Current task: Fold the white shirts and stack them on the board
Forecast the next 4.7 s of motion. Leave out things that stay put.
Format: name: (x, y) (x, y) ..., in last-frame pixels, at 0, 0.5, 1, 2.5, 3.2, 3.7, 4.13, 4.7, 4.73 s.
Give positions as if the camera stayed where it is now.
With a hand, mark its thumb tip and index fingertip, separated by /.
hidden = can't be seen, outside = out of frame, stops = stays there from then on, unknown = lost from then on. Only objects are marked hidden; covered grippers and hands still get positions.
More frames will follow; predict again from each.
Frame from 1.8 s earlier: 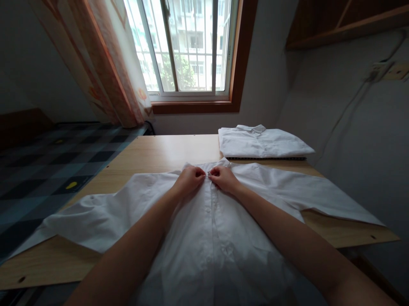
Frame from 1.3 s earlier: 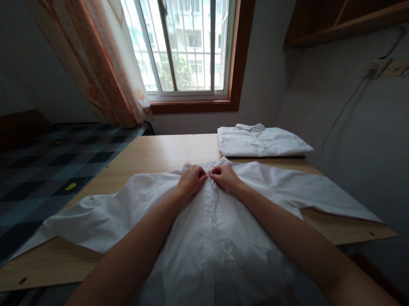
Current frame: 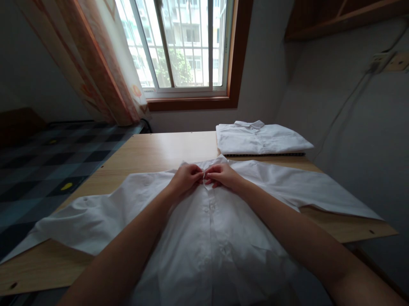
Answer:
left hand: (205, 174)/(204, 177) (210, 169)/(203, 177) (210, 172)/(203, 177) (204, 175)/(205, 169) (199, 173)/(203, 168) (199, 184)/(199, 174) (196, 165)/(193, 173) (180, 167)/(176, 169) (181, 167)/(176, 170)
right hand: (203, 177)/(204, 177) (204, 176)/(205, 177) (204, 177)/(203, 178) (203, 173)/(206, 176) (204, 174)/(206, 177) (220, 161)/(217, 161) (224, 159)/(221, 159) (224, 161)/(226, 161) (224, 162)/(226, 162)

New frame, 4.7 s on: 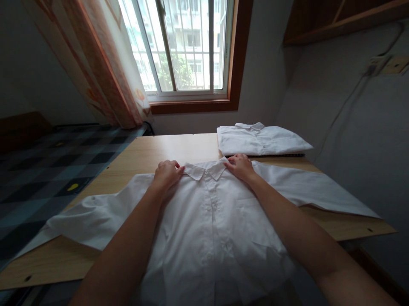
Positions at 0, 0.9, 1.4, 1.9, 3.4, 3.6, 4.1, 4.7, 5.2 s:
white long-sleeved button-up shirt: (212, 220) (212, 217) (210, 198) stops
left hand: (183, 167)/(179, 170) (184, 165)/(180, 166) (179, 130)/(176, 131) (191, 162)/(184, 152) (202, 172)/(205, 169) (200, 172)/(205, 167) (204, 172)/(206, 166) (200, 171)/(204, 170) (203, 175)/(204, 175)
right hand: (225, 162)/(227, 162) (226, 152)/(225, 156) (226, 124)/(222, 124) (218, 153)/(215, 141) (210, 170)/(208, 172) (210, 173)/(208, 175) (213, 174)/(208, 176) (213, 173)/(209, 176) (209, 174)/(210, 175)

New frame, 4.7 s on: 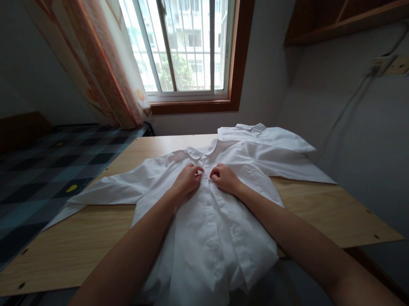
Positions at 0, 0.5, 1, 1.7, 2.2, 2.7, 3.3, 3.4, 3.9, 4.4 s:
left hand: (201, 173)/(204, 172) (203, 178)/(204, 177) (205, 177)/(205, 179) (211, 174)/(205, 179) (212, 174)/(206, 179) (208, 168)/(205, 179) (208, 173)/(205, 178) (207, 173)/(205, 179) (211, 176)/(206, 179) (205, 176)/(204, 181)
right hand: (214, 175)/(210, 178) (210, 177)/(210, 177) (205, 172)/(208, 175) (206, 173)/(209, 175) (207, 172)/(209, 176) (206, 177)/(207, 176) (207, 175)/(206, 175) stops

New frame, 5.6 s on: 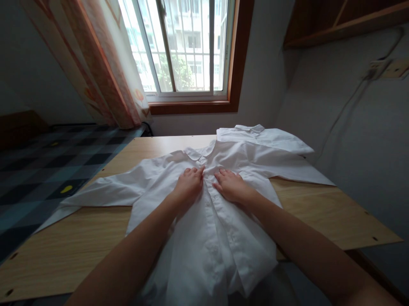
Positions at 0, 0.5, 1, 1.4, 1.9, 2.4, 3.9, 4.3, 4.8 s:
white long-sleeved button-up shirt: (208, 203) (207, 195) (206, 192) (204, 195) stops
left hand: (202, 176)/(204, 169) (209, 177)/(203, 167) (204, 171)/(205, 163) (204, 182)/(204, 184) (206, 185)/(203, 187) (206, 183)/(201, 189) (211, 179)/(206, 189) stops
right hand: (213, 183)/(214, 176) (212, 176)/(211, 167) (218, 169)/(214, 167) (208, 187)/(210, 180) (216, 185)/(214, 187) (209, 182)/(209, 185) (208, 186)/(208, 187) stops

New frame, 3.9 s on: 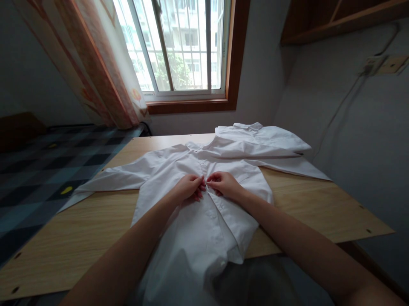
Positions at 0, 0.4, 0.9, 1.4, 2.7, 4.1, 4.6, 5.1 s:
left hand: (210, 177)/(205, 188) (211, 176)/(205, 188) (210, 178)/(203, 186) (209, 177)/(204, 185) (204, 186)/(203, 187) (211, 182)/(206, 183) (210, 180)/(204, 185) (208, 185)/(203, 186)

